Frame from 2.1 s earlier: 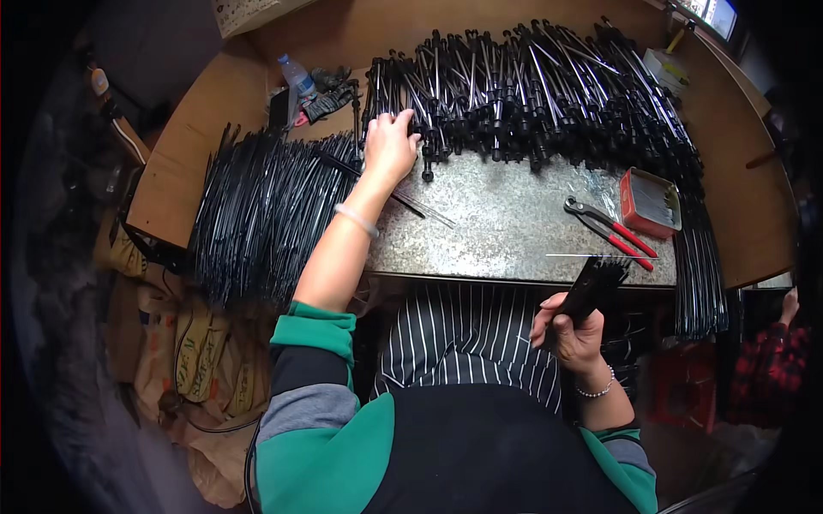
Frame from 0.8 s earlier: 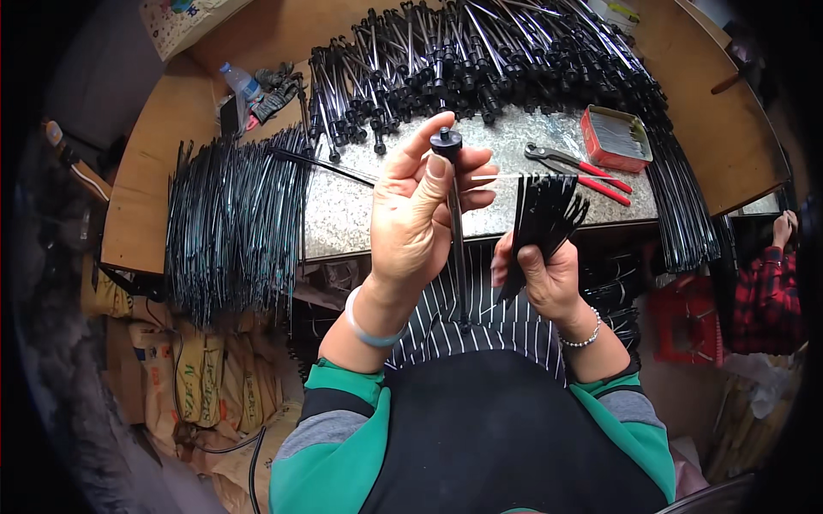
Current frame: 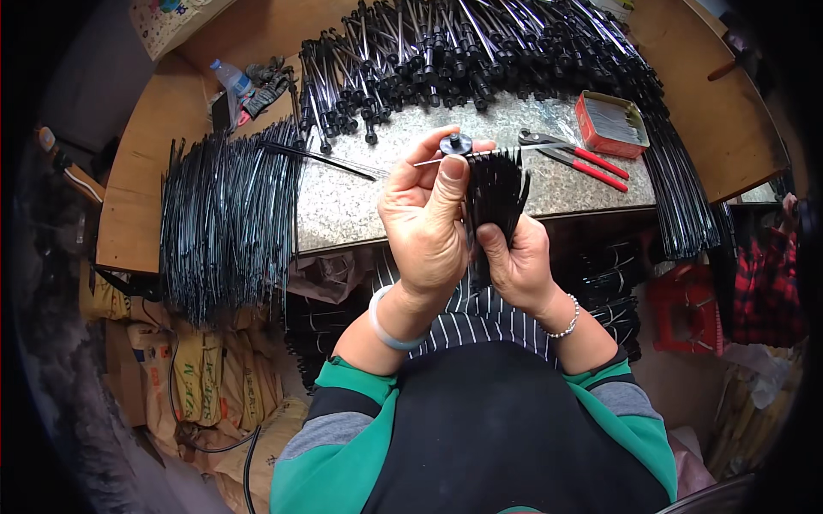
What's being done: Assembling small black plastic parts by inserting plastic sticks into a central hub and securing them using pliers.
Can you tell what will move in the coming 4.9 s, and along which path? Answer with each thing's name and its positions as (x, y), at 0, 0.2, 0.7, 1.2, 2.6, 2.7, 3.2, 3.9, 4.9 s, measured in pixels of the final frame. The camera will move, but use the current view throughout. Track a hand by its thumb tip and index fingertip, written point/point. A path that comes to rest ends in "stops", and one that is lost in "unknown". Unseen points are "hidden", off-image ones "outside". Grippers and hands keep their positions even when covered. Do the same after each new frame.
metal shaft with black plastic hub: (465, 218) (472, 222) (477, 225) (475, 221) (480, 227) (481, 228) (486, 226) stops
left hand: (444, 161)/(448, 124) (445, 168)/(466, 135) (440, 161)/(486, 146) (428, 165)/(467, 144) (439, 169)/(479, 157) (441, 170)/(480, 157) (466, 161)/(491, 153) (486, 178)/(483, 148) (465, 175)/(481, 150)
right hand: (476, 229)/(468, 213) (487, 227)/(474, 201) (498, 221)/(478, 190) (487, 221)/(479, 199) (489, 230)/(480, 195) (492, 235)/(478, 202) (494, 219)/(479, 197) (492, 219)/(495, 206) (482, 217)/(486, 205)

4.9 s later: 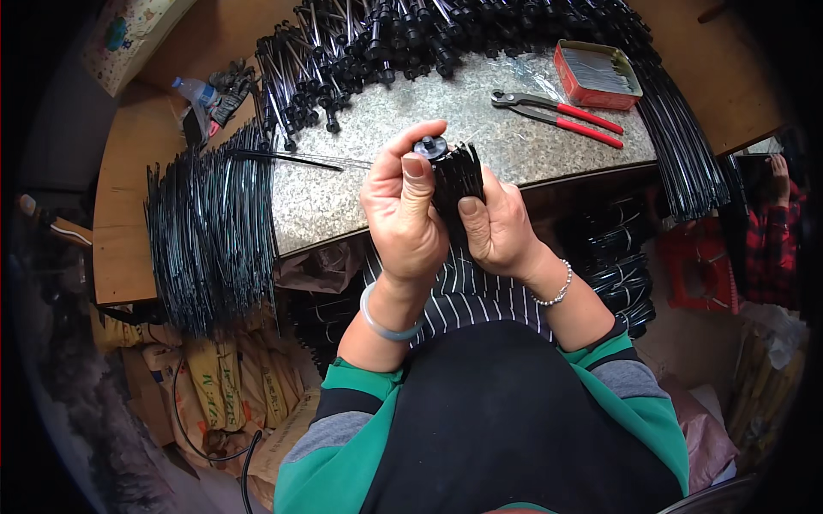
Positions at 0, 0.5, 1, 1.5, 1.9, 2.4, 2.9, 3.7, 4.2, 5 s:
metal shaft with black plastic hub: (447, 212) (454, 200) (448, 210) (454, 210) (458, 199) (460, 208) (451, 209) (452, 209) (415, 207) (381, 225)
wired bundle of black sticks: (458, 199) (467, 191) (457, 193) (462, 194) (459, 192) (464, 199) (456, 203) (459, 209) (411, 205) (376, 222)
left hand: (411, 160)/(433, 125) (443, 155)/(433, 116) (426, 159)/(426, 124) (431, 158)/(438, 121) (489, 171)/(455, 120) (463, 183)/(450, 132) (419, 184)/(439, 126) (416, 180)/(441, 136) (456, 172)/(434, 120) (407, 181)/(411, 158)
right hand: (450, 200)/(454, 184) (450, 197)/(466, 186) (460, 204)/(472, 181) (467, 195)/(472, 178) (469, 198)/(478, 179) (468, 195)/(473, 182) (459, 194)/(464, 182) (468, 183)/(458, 168) (438, 243)/(450, 195) (575, 135)/(583, 119)

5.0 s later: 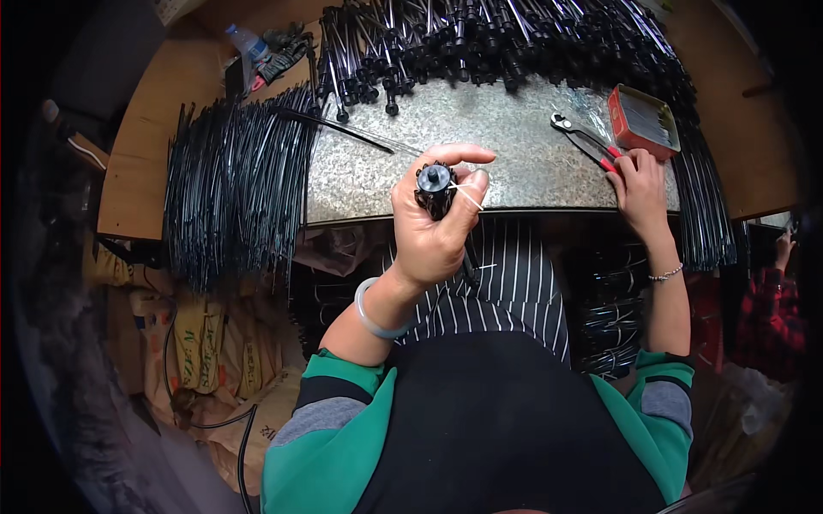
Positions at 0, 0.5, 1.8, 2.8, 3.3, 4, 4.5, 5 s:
metal shaft with black plastic hub: (445, 212) (445, 195) (466, 228) (469, 225) (484, 227) (598, 185) (492, 73) (578, 63)
wired bundle of black sticks: (441, 208) (444, 191) (464, 224) (467, 221) (482, 225) (556, 170) (510, 122) (550, 142)
red-handled pliers: (595, 148) (564, 195) (538, 269) (550, 243) (573, 240) (629, 165) stops
left hand: (480, 177)/(488, 156) (476, 162)/(480, 149) (506, 212)/(519, 191) (508, 195)/(515, 182) (504, 203)/(524, 183) (442, 125)/(489, 125) (543, 123)/(515, 63) (577, 86)/outside
right hand: (613, 173)/(623, 160) (599, 230)/(605, 200) (564, 358)/(544, 303) (579, 284)/(565, 236) (600, 275)/(613, 273) (577, 243)/(603, 122) (494, 163)/(526, 71) (581, 114)/(597, 53)

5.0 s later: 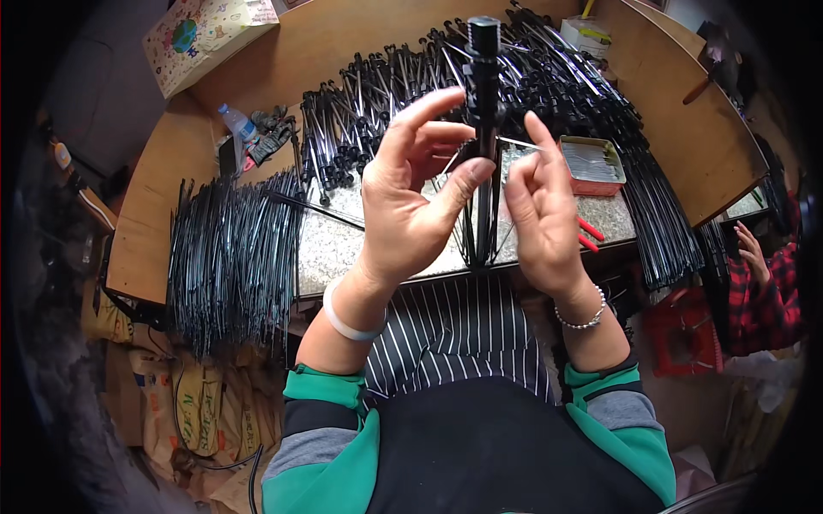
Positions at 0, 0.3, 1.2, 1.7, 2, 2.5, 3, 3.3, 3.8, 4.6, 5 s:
metal shaft with black plastic hub: (486, 148) (476, 139) (470, 151) (475, 147) (470, 148) (475, 160) (463, 137) (481, 118) (466, 146) (478, 139) (472, 143)
wired bundle of black sticks: (477, 212) (475, 209) (483, 208) (486, 207) (484, 206) (482, 214) (471, 205) (477, 190) (474, 216) (475, 211) (479, 211)
left hand: (487, 166)/(457, 100) (495, 152)/(467, 93) (480, 183)/(465, 137) (483, 181)/(463, 136) (483, 186)/(459, 143) (487, 193)/(449, 153) (492, 167)/(453, 138) (487, 180)/(456, 93) (471, 183)/(465, 113) (472, 167)/(475, 110) (486, 161)/(477, 106)
right hand: (503, 183)/(516, 125) (492, 189)/(513, 147) (491, 212)/(500, 198) (487, 210)/(503, 196) (486, 214)/(497, 190) (487, 209)/(496, 183) (475, 204)/(490, 166) (486, 183)/(490, 153) (482, 200)/(464, 163) (486, 206)/(484, 188) (475, 204)/(484, 184)

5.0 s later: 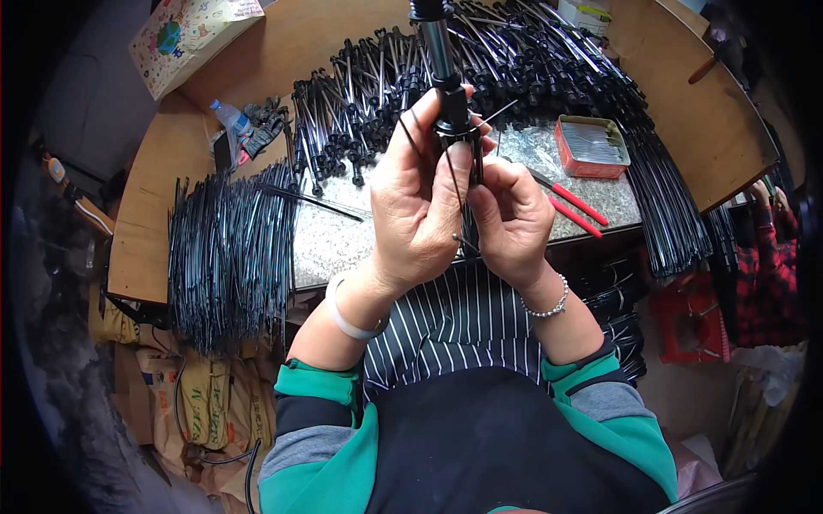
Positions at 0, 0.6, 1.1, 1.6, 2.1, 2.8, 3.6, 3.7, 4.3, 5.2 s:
metal shaft with black plastic hub: (455, 126) (454, 127) (436, 133) (480, 191) (465, 244) (415, 237) (398, 222) (398, 223) (403, 234) (395, 232)
wired bundle of black sticks: (465, 199) (457, 184) (444, 177) (475, 226) (459, 262) (411, 256) (401, 243) (401, 244) (406, 256) (399, 253)
red-handled pliers: (561, 200) (561, 200) (561, 200) (561, 200) (561, 200) (543, 189) (479, 242) (479, 242) (511, 250) (501, 198)
left hand: (468, 145)/(456, 85) (487, 159)/(459, 95) (474, 147)/(422, 75) (507, 210)/(485, 156) (491, 252)/(496, 212) (434, 233)/(446, 211) (426, 219)/(434, 200) (426, 220)/(434, 201) (439, 239)/(453, 219) (432, 231)/(441, 209)
right hand: (464, 191)/(473, 169) (473, 192)/(472, 176) (456, 201)/(481, 165) (475, 284)/(463, 286) (467, 257)/(493, 212) (574, 219)/(578, 216) (537, 279)/(532, 253) (538, 280)/(534, 255) (521, 304)/(543, 297) (508, 261)/(512, 237)

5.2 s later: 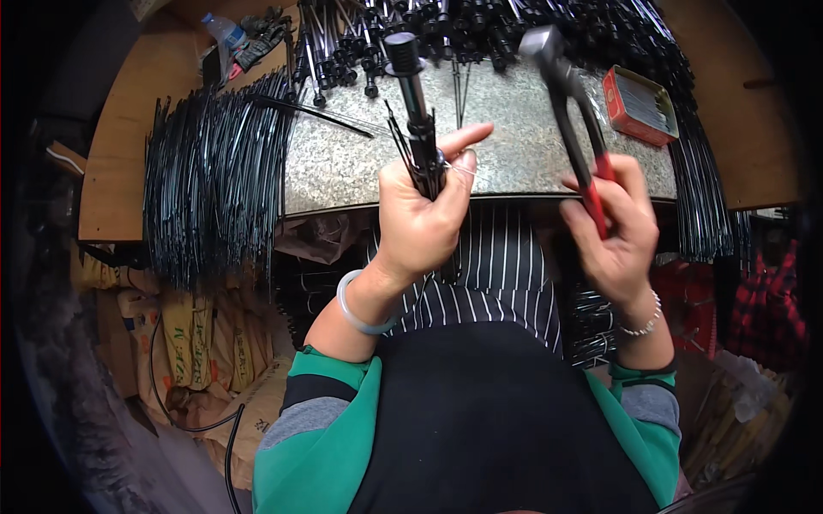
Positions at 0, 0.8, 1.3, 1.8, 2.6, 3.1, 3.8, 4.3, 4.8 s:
metal shaft with black plastic hub: (424, 152) (425, 146) (433, 154) (434, 156) (441, 159) (435, 159) (447, 164) (453, 173) (439, 175)
wired bundle of black sticks: (427, 180) (427, 176) (435, 186) (434, 185) (440, 188) (436, 188) (447, 193) (452, 200) (440, 201)
red-handled pliers: (576, 135) (533, 200) (585, 176) (545, 217) (545, 217) (543, 227) (544, 220) (535, 232) (528, 244)
left hand: (475, 158)/(486, 133) (467, 157)/(476, 130) (479, 164)/(490, 135) (469, 161)/(484, 135) (474, 166)/(491, 141) (479, 165)/(489, 140) (501, 174)/(493, 136) (493, 191)/(511, 154) (494, 188)/(503, 155)
right hand: (562, 211)/(572, 183) (587, 253)/(599, 238) (586, 258)/(598, 248) (584, 295)/(583, 271) (588, 286)/(590, 271) (564, 301)/(577, 281) (576, 291)/(595, 266) (568, 274)/(577, 234) (562, 306)/(551, 237)

